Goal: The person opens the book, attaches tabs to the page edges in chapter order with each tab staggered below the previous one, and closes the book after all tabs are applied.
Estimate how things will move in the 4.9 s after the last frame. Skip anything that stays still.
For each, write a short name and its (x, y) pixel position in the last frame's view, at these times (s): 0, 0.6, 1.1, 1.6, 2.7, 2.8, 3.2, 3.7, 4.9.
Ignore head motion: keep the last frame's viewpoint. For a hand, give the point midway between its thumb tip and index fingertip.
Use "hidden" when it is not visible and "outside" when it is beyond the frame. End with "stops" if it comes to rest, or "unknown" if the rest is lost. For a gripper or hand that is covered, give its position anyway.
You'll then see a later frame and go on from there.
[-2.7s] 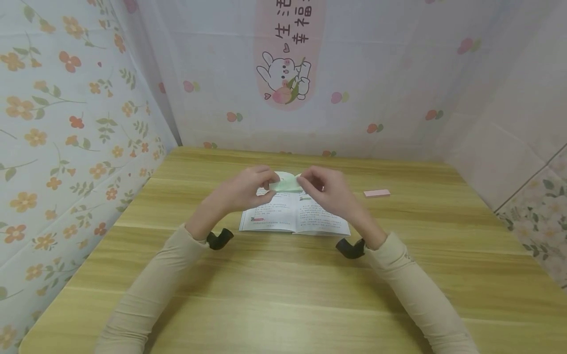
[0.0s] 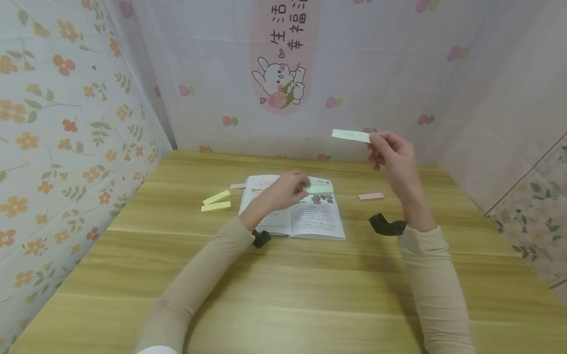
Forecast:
green sticky tab pad: (317, 189) (338, 199) (353, 200) (364, 205) (379, 206) stops
single green sticky tab: (351, 136) (373, 133) (378, 132) (387, 131) (394, 129) (394, 129) (392, 130) (391, 131) (371, 145)
left hand: (312, 192) (331, 200) (345, 202) (357, 206) (371, 206) (372, 206) (371, 208) (368, 208) (340, 205)
right hand: (374, 141) (395, 139) (398, 139) (407, 137) (416, 136) (416, 136) (414, 137) (412, 137) (390, 147)

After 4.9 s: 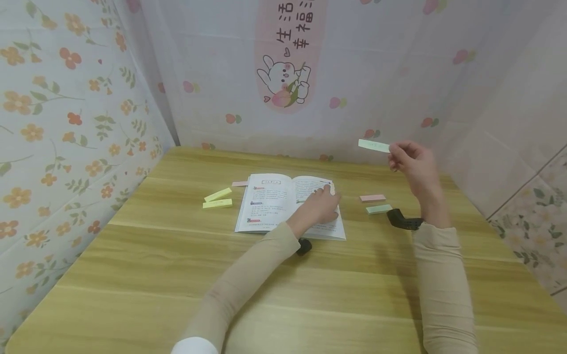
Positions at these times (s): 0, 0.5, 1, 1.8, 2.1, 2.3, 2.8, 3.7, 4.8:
single green sticky tab: (375, 146) (366, 153) (355, 167) (347, 185) (346, 191) (345, 193) (345, 196) (345, 198) (342, 200)
right hand: (394, 149) (385, 153) (374, 166) (363, 184) (361, 189) (359, 192) (359, 195) (359, 196) (340, 199)

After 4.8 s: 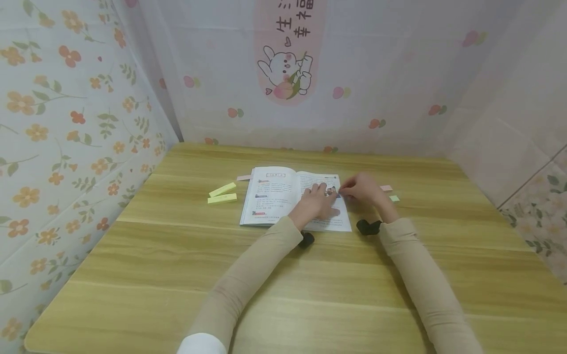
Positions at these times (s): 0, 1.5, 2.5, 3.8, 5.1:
left hand: (342, 201) (342, 202) (341, 203) (318, 205) (289, 211)
right hand: (345, 191) (346, 191) (346, 192) (334, 192) (333, 217)

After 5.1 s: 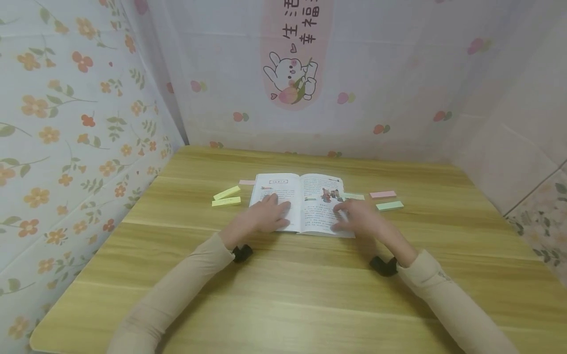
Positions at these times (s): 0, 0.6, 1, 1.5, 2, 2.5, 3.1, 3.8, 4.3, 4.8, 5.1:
single green sticky tab: (353, 197) (353, 197) (353, 197) (353, 197) (351, 200) (348, 202) (345, 200) (355, 179) (341, 157) (317, 143) (308, 143)
left hand: (292, 214) (280, 217) (280, 217) (280, 217) (280, 218) (280, 217) (280, 218) (280, 218) (280, 219) (284, 205) (288, 192)
right hand: (337, 221) (337, 228) (336, 228) (335, 226) (334, 237) (331, 236) (335, 223) (333, 211) (326, 196) (313, 192) (304, 192)

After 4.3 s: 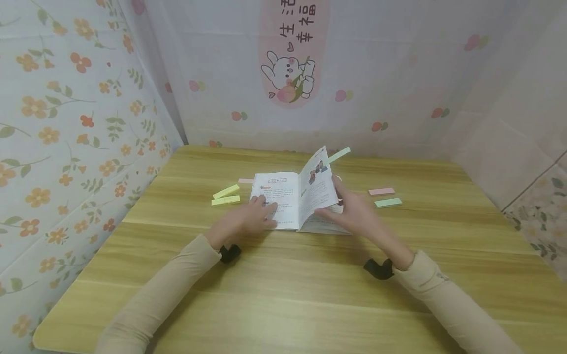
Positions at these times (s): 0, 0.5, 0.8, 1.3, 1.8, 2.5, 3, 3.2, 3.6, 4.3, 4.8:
single green sticky tab: (338, 154) (315, 141) (306, 141) (289, 142) (274, 146) (261, 152) (245, 175) (244, 180) (242, 186) stops
left hand: (279, 217) (283, 203) (287, 190) (292, 165) (291, 167) (280, 174) (275, 194) (277, 200) (280, 205) stops
right hand: (324, 193) (312, 189) (302, 190) (295, 193) (289, 198) (290, 205) (291, 210) (289, 213) (293, 214) (295, 194) (295, 188)

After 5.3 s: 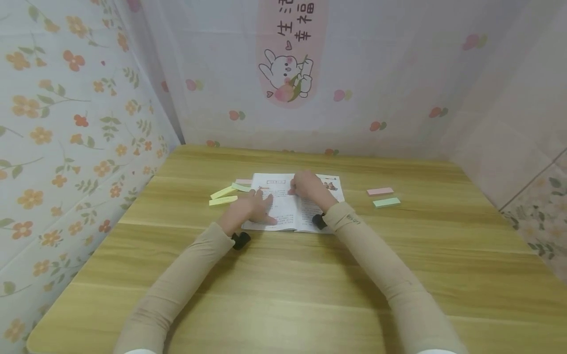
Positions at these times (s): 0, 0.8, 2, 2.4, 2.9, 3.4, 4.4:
left hand: (277, 209) (276, 210) (277, 209) (277, 209) (266, 195) (245, 183) (222, 194)
right hand: (295, 195) (297, 211) (304, 226) (299, 226) (297, 223) stops

